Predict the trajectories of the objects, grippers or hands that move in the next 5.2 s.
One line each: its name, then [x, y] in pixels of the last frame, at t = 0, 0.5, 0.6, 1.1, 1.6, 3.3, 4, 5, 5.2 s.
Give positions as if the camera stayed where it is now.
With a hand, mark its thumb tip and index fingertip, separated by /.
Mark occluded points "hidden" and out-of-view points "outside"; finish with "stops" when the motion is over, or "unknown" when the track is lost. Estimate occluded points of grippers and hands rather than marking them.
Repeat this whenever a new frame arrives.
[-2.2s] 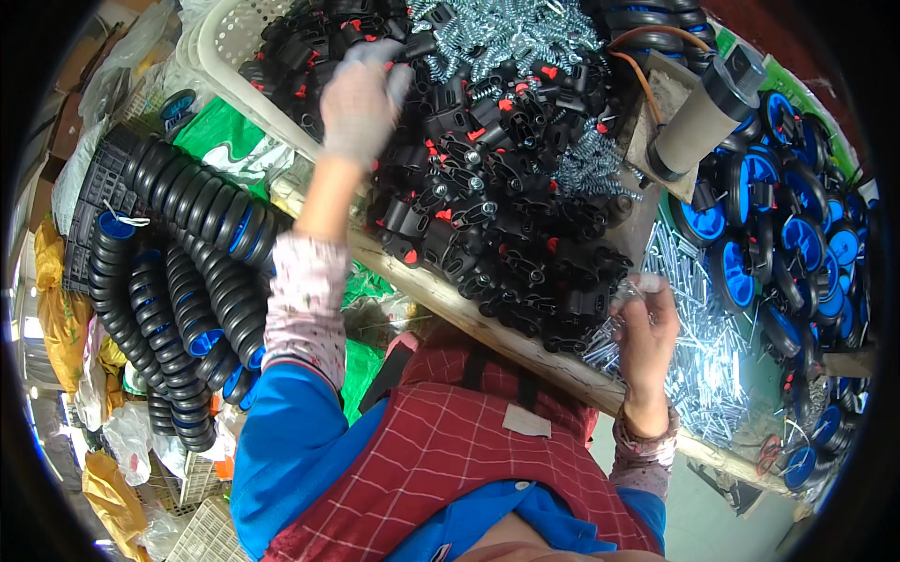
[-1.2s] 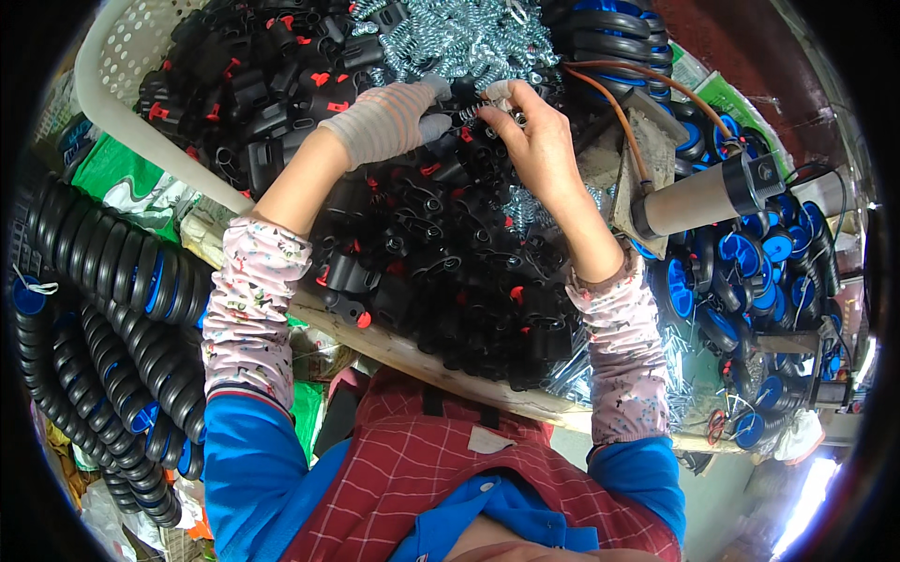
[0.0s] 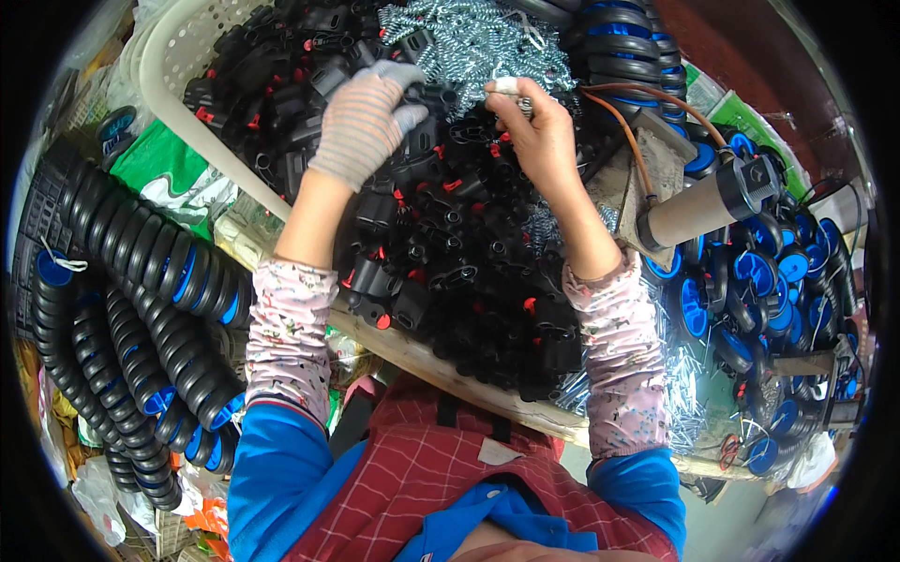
black plastic wheel housing: [433, 101] [447, 117] [457, 130] hidden hidden hidden hidden hidden hidden
black plastic wheel housing: hidden hidden hidden [358, 47] [433, 102] hidden hidden hidden hidden
small metal spring: [475, 96] [455, 103] hidden hidden hidden hidden hidden hidden hidden
small metal spring: hidden hidden hidden [512, 124] [461, 94] hidden hidden hidden hidden
left hand: [416, 109]/[418, 73] [440, 134]/[436, 99] [437, 131]/[428, 103] [379, 55]/[369, 31] [423, 124]/[427, 84] [463, 338]/[474, 318] [394, 447]/[409, 441] [435, 435]/[446, 427] [439, 443]/[450, 435]
right hand: [488, 102]/[487, 92] [467, 114]/[460, 84] [481, 112]/[486, 90] [514, 118]/[511, 119] [457, 74]/[468, 83] [739, 459]/[737, 444] [537, 492]/[533, 481] [544, 467]/[547, 466] [559, 507]/[557, 499]

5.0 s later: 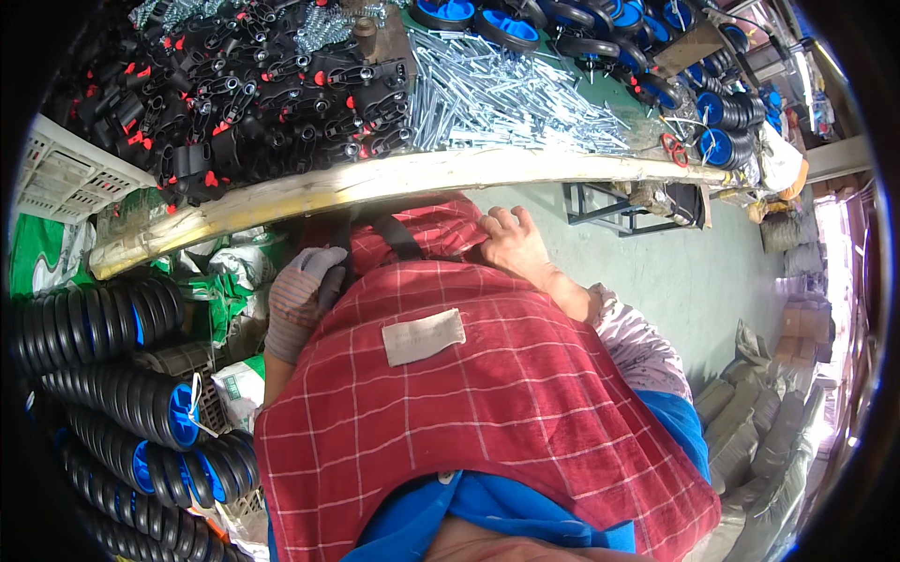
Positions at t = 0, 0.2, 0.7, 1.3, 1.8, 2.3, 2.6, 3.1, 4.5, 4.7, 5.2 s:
black work glove with striped palm: hidden [499, 263] [498, 117] [481, 96] [502, 94] [493, 114] [484, 113] [527, 84] hidden hidden hidden
left hand: [338, 270]/[340, 253] [340, 268]/[341, 251] [491, 144]/[492, 113] [453, 82]/[468, 84] [484, 101]/[475, 84] [486, 110]/[490, 114] [516, 154]/[517, 140] [528, 168]/[531, 149] [645, 271]/[643, 276] [681, 314]/[675, 322] [727, 252]/[725, 262]
right hand: [492, 250]/[495, 248] [525, 255]/[517, 250] [524, 145]/[524, 128] [516, 171]/[516, 155] [532, 118]/[529, 111] [519, 152]/[519, 133] [512, 147]/[500, 151] [516, 70]/[511, 52] [741, 268]/[751, 234] [773, 298]/[783, 277] [809, 299]/[797, 282]

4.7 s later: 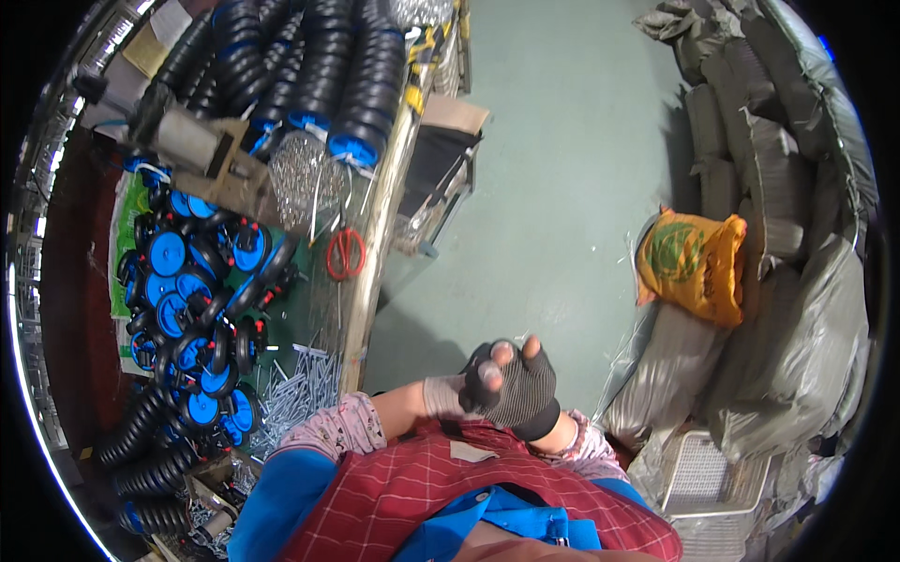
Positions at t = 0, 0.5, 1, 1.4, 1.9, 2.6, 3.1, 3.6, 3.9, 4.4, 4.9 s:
left hand: [498, 396]/[508, 392] [474, 276]/[491, 269] [497, 128]/[511, 130] [562, 39]/[563, 46] outside outside outside outside outside outside outside
right hand: [540, 342]/[501, 360] [636, 164]/[586, 169] [620, 75]/[605, 85] [627, 24]/[621, 32] outside outside outside outside outside outside outside

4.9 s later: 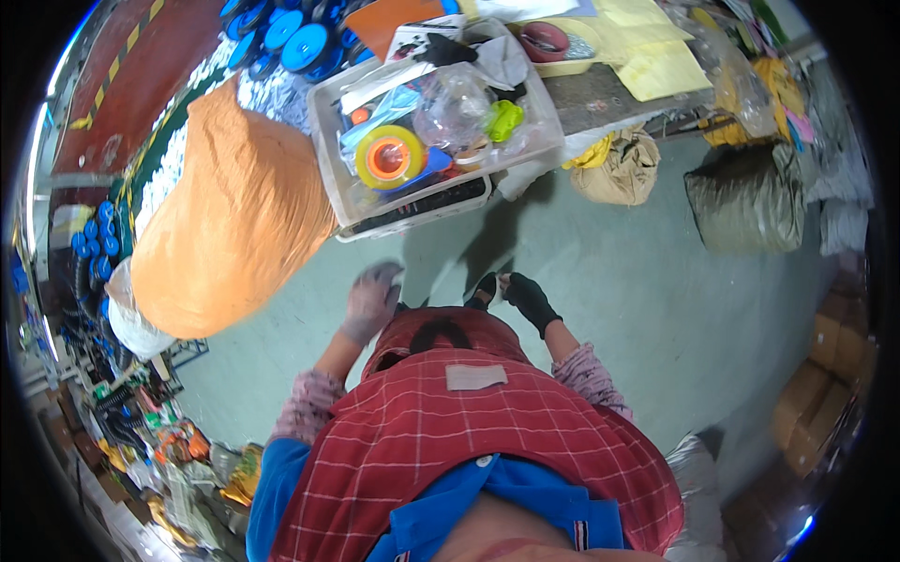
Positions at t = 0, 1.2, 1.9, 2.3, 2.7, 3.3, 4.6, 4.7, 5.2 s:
white tissue: hidden hidden hidden hidden hidden hidden [206, 322] [199, 351] [196, 430]
left hand: [397, 285]/[400, 266] [190, 548]/[188, 540] [158, 515]/[161, 512] [152, 490]/[157, 492] [191, 422]/[198, 416] [195, 309]/[197, 305] [195, 348]/[195, 341] [189, 366]/[196, 353] [194, 429]/[200, 425]
right hand: [502, 286]/[497, 279] [267, 364]/[273, 362] [216, 376]/[219, 372] [218, 354]/[223, 349] [198, 310]/[197, 299] [196, 313]/[194, 308] [211, 331]/[207, 323] [212, 351]/[209, 344] [191, 407]/[185, 401]

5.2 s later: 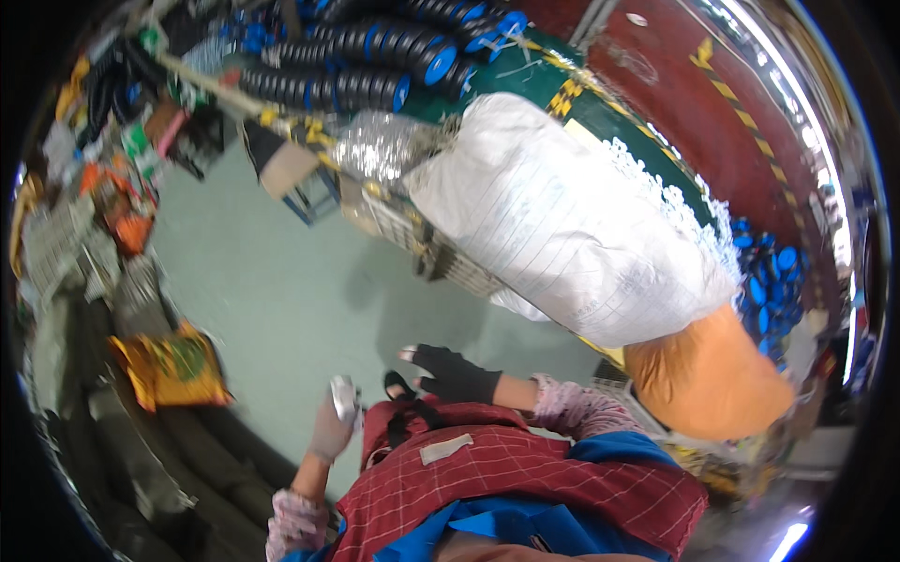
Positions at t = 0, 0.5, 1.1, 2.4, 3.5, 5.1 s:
left hand: [359, 401]/[354, 391] [336, 437]/[332, 422] [356, 372]/[352, 360] [401, 363]/[396, 355] [447, 367]/[450, 360] [203, 316]/[210, 312]
right hand: [418, 381]/[406, 354] [385, 393]/[381, 388] [393, 363]/[391, 361] [408, 351]/[403, 352] [409, 373]/[403, 368] [179, 306]/[188, 306]

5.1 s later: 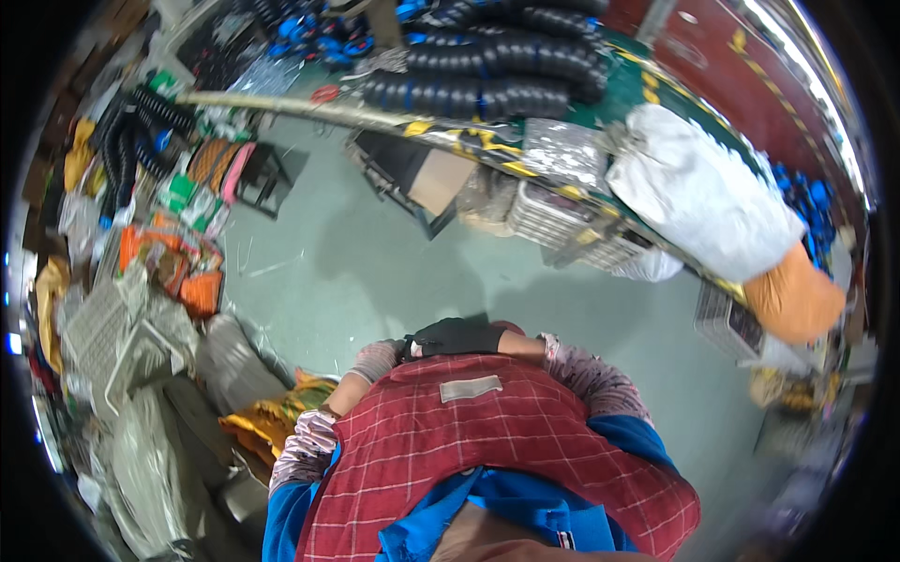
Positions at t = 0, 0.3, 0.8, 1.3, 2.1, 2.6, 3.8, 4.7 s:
red-handled scissors: [326, 94] [326, 94] [326, 94] [330, 99] [342, 122] [258, 58] outside outside
left hand: [424, 359]/[423, 352] [371, 326]/[368, 321] [277, 256]/[279, 252] [219, 187]/[218, 182] [225, 114]/[229, 111] [205, 70]/[211, 71] outside outside
right hand: [440, 354]/[438, 351] [363, 295]/[369, 297] [298, 214]/[307, 218] [338, 110]/[345, 103] [356, 126]/[359, 123] [260, 77]/[259, 75] outside outside

